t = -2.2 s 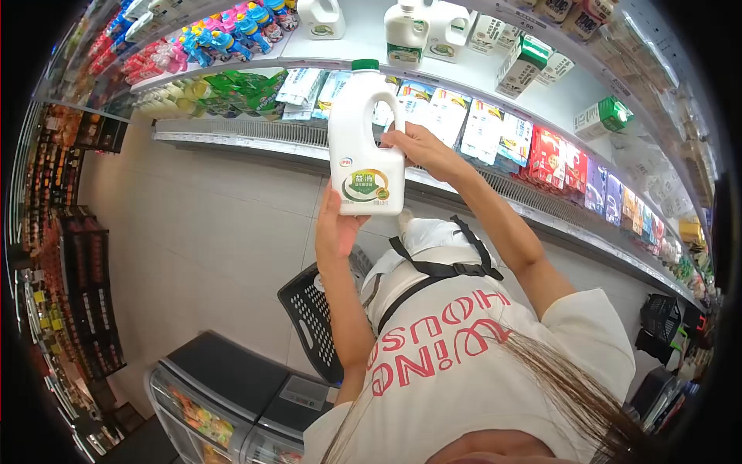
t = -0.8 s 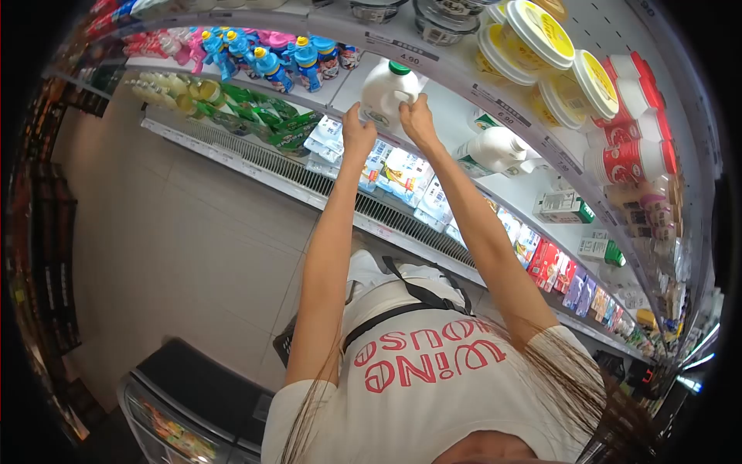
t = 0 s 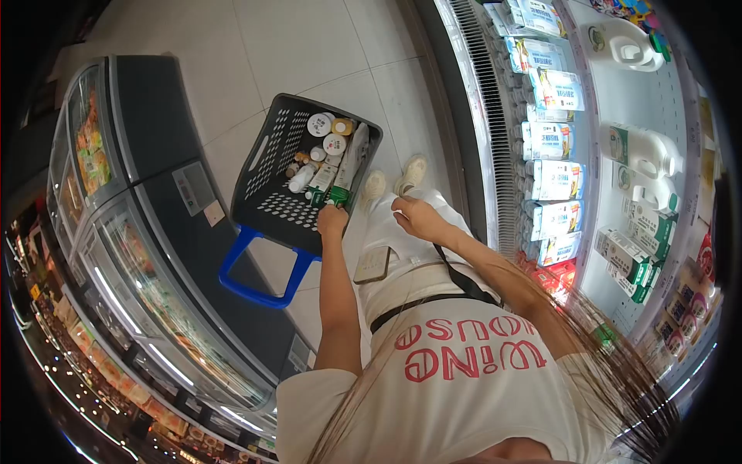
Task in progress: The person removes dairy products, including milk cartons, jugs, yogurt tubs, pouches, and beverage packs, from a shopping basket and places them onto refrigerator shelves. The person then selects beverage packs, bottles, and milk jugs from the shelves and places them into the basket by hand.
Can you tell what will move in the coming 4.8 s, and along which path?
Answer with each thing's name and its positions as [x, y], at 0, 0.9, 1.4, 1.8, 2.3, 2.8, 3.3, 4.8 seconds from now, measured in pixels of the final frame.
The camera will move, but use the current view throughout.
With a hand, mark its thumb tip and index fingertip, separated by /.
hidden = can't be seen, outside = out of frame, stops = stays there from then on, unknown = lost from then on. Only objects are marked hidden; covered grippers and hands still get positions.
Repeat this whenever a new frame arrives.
white milk jug with white cap and green label: [303, 177] [304, 175] [278, 226] [329, 262] [486, 294] [583, 275] [632, 232] [636, 195]
left hand: [342, 210]/[334, 212] [303, 188]/[297, 176] [275, 242]/[264, 216] [294, 264]/[278, 217] [450, 296]/[462, 254] [565, 277]/[576, 242] [613, 223]/[621, 198] [392, 217]/[390, 213]
right hand: [397, 217]/[398, 210] [339, 214]/[337, 210] [300, 218]/[296, 204] [348, 244]/[357, 229] [537, 304]/[513, 289] [603, 284]/[587, 277] [636, 254]/[633, 252] [518, 205]/[517, 198]

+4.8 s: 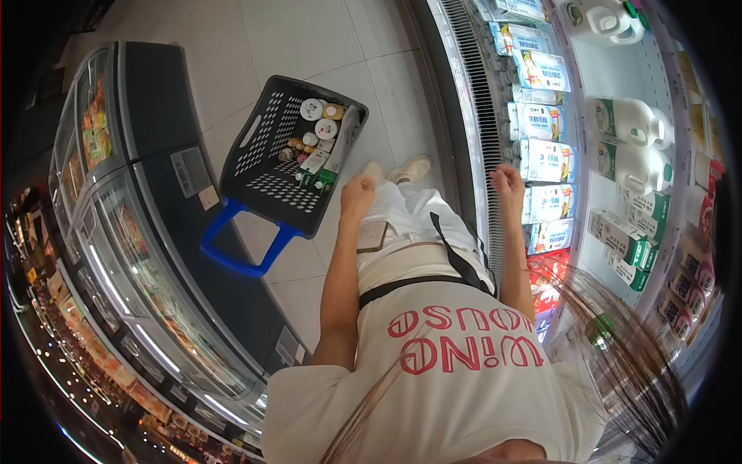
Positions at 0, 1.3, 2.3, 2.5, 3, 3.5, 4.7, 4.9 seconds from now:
white Milk Beverage carton with dark green top: [311, 167] [289, 183] [403, 177] [451, 209] [566, 269] [612, 276] [615, 259] [615, 259]
left hand: [370, 185]/[368, 182] [268, 204]/[260, 175] [370, 238]/[384, 185] [433, 262]/[451, 217] [558, 289]/[567, 270] [603, 278]/[616, 271] [592, 244]/[599, 232] [503, 254]/[504, 245]
right hand: [499, 172]/[499, 166] [318, 205]/[319, 175] [425, 227]/[408, 198] [463, 265]/[465, 232] [555, 300]/[570, 289] [602, 287]/[618, 287] [587, 271]/[589, 273] [518, 251]/[510, 257]

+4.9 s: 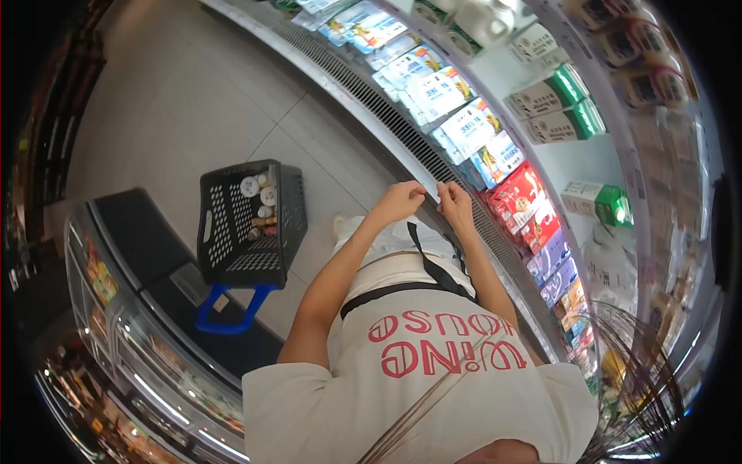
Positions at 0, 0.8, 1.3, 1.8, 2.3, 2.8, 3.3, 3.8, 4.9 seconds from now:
green and white fresh milk carton with screw cap: hidden [277, 224] [268, 225] [213, 250] [170, 294] [289, 298] [499, 356] [582, 351] [613, 268]
left hand: [422, 197]/[422, 189] [293, 241]/[280, 231] [281, 235]/[266, 229] [219, 252]/[213, 237] [152, 271]/[141, 223] [258, 270]/[273, 249] [462, 340]/[471, 314] [573, 342]/[575, 311] [576, 238]/[588, 216]
right hand: [439, 185]/[440, 197] [276, 245]/[278, 244] [270, 238]/[270, 236] [247, 247]/[245, 225] [221, 291]/[211, 244] [347, 277]/[311, 245] [495, 325]/[476, 298] [569, 336]/[566, 311] [591, 267]/[609, 254]

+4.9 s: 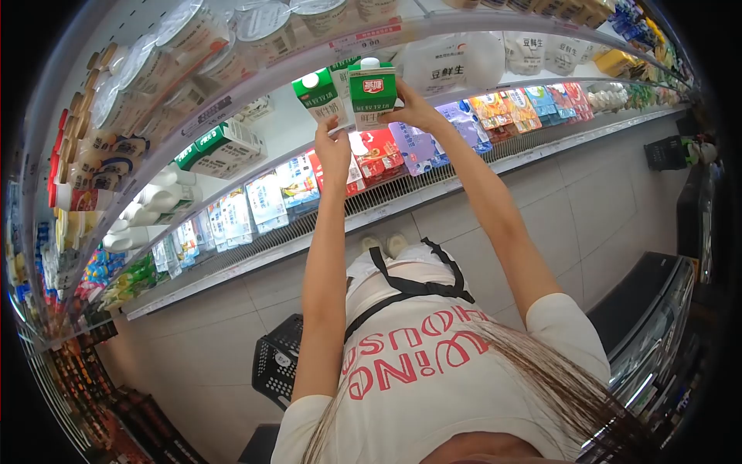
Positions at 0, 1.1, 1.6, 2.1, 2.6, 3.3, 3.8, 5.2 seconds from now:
green and white fresh milk carton with screw cap: [372, 94] [371, 86] [362, 82] stops
gray shopping basket with blue handle: [278, 362] [278, 362] [278, 362] [278, 362] [278, 362] [278, 362] [278, 362] [292, 402]
left hand: [347, 136]/[329, 113] [341, 150]/[311, 133] [334, 111]/[298, 89] [328, 122]/[296, 99] [319, 127]/[297, 98] [318, 244]/[312, 227] [351, 343]/[347, 336] [337, 425]/[336, 434]
right hand: [381, 121]/[378, 85] [372, 112]/[370, 76] [364, 106]/[361, 70] [342, 136]/[340, 107] [325, 121]/[327, 95] [343, 115]/[346, 87] [316, 103]/[303, 66] [348, 313]/[341, 302]

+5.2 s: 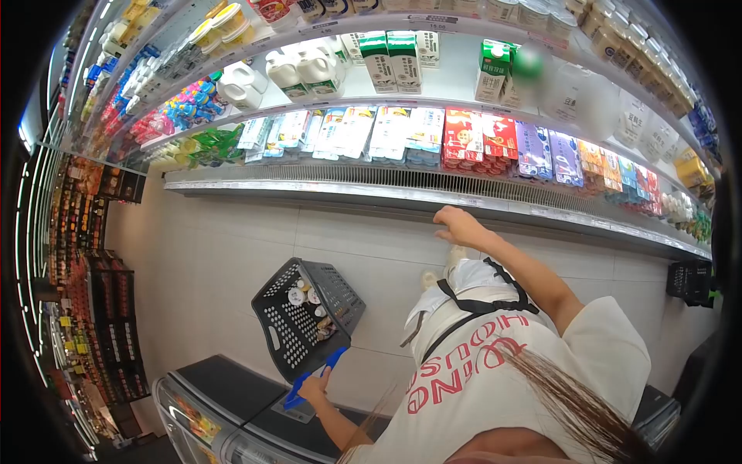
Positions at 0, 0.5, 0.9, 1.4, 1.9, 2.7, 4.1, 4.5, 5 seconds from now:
gray shopping basket with blue handle: [306, 317] [324, 318] [341, 324] [401, 326] [455, 345] [495, 359] [539, 338] stops
translucent white soy milk bag: hidden hidden [356, 288] [356, 288] [356, 288] [356, 288] [356, 288] [527, 295] [620, 325]
left hand: [329, 371]/[319, 383] [350, 344]/[346, 354] [382, 334]/[379, 346] [444, 340]/[441, 351] [506, 352]/[501, 361] [551, 366]/[546, 373] [566, 323]/[559, 329] [537, 308]/[533, 310] [619, 350]/[614, 347]
right hand: [439, 236]/[437, 223] [436, 271]/[437, 258] [420, 309]/[413, 294] [450, 351]/[438, 345] [504, 362]/[496, 357] [547, 374]/[540, 371] [596, 315]/[590, 310] [589, 298]/[585, 295] [621, 306]/[609, 290]

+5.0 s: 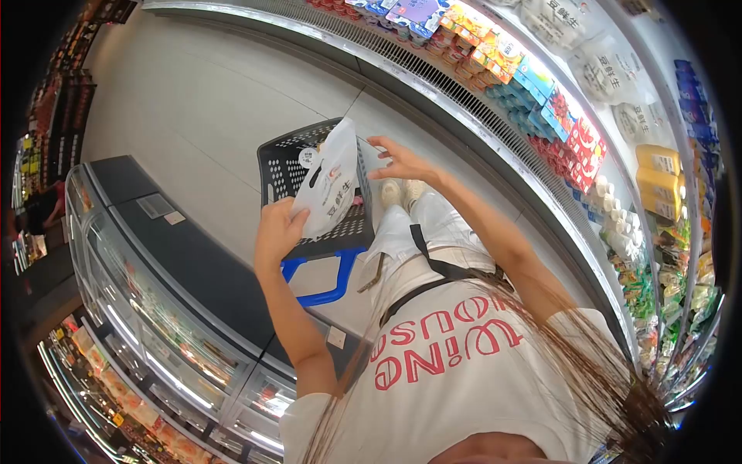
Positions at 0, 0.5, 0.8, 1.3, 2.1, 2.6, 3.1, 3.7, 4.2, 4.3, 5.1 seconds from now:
translucent white soy milk bag: [329, 180] [338, 108] [515, 94] [587, 121] [643, 140] [639, 134] stops
yellow juice bottle with white cap: [326, 147] [326, 147] [326, 147] [326, 147] [326, 147] [326, 147] [326, 147] [326, 147] [333, 146] [333, 147] [295, 157]
left hand: [303, 214]/[302, 206] [239, 148]/[239, 115] [418, 120]/[446, 108] [538, 124]/[545, 122] [620, 116]/[613, 108] [618, 112]/[611, 105] [581, 152]/[579, 143] [344, 199]/[342, 200] [330, 150]/[325, 141] [329, 150]/[325, 143] [279, 159]/[261, 141]
right hand: [370, 173]/[370, 144] [401, 129]/[390, 112] [585, 107]/[565, 91] [621, 144]/[607, 134] [669, 156]/[663, 148] [662, 148]/[657, 147] [644, 155]/[647, 164] [425, 203]/[424, 202] [394, 187]/[393, 184] [397, 178]/[396, 176] [345, 192]/[333, 133]

